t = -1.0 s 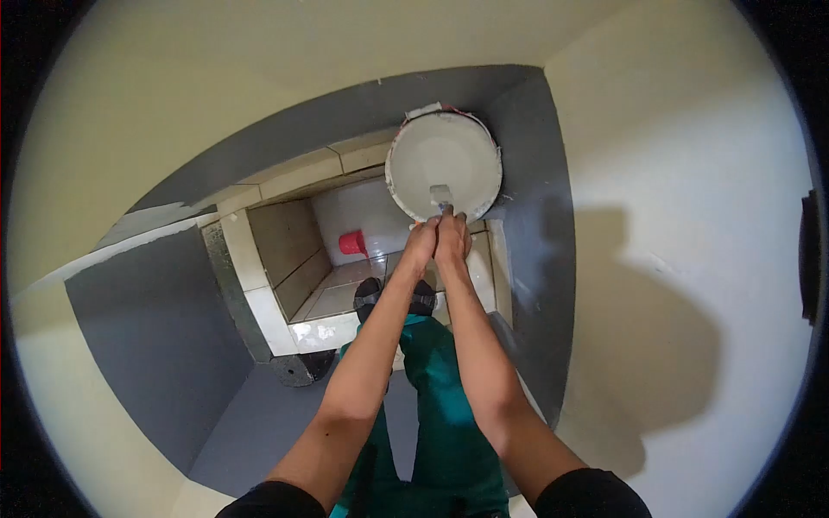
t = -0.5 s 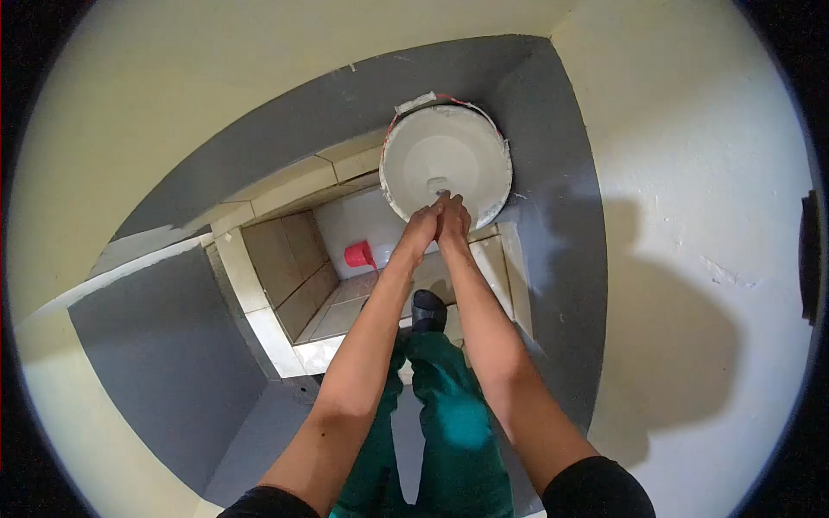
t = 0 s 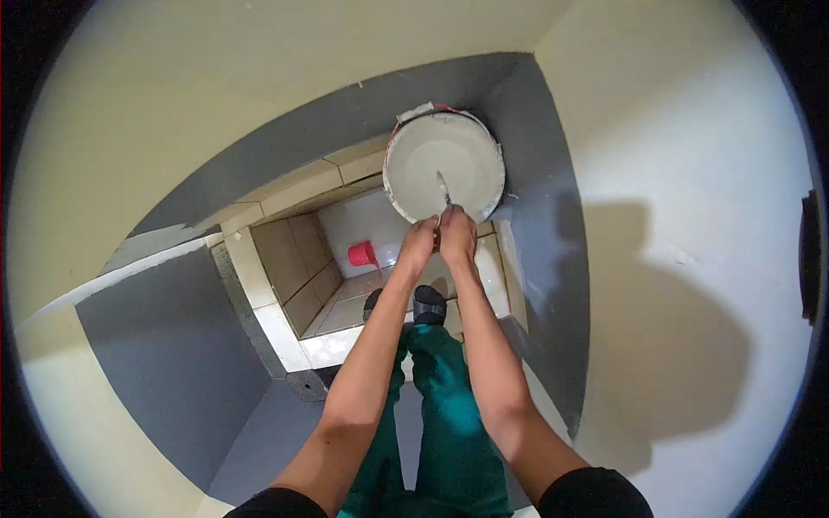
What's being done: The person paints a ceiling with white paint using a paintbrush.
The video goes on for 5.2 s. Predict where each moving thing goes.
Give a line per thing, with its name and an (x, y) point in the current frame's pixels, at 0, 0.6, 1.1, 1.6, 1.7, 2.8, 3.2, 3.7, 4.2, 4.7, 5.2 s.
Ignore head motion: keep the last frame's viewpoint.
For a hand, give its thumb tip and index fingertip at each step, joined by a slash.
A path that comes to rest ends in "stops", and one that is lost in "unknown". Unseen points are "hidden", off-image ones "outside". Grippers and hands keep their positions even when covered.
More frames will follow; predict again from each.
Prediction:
paintbrush with blue handle: (446, 196) (503, 241) hidden hidden hidden hidden hidden hidden hidden hidden hidden
left hand: (436, 217)/(445, 225) (501, 290)/(511, 319) unknown
right hand: (447, 209)/(448, 217) (517, 285)/(486, 284) unknown

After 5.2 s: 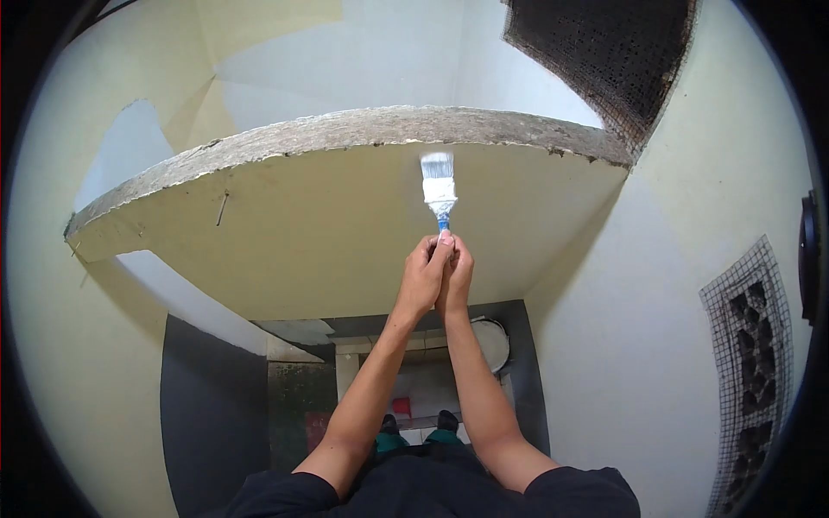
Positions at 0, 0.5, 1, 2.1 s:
paintbrush with blue handle: (442, 207) (463, 203) (470, 211) (492, 225)
left hand: (446, 238)/(450, 243) (468, 236)/(470, 240) (479, 246)/(477, 248) (501, 252)/(498, 257)
right hand: (444, 236)/(434, 248) (468, 233)/(454, 244) (476, 242)/(464, 252) (499, 252)/(484, 262)

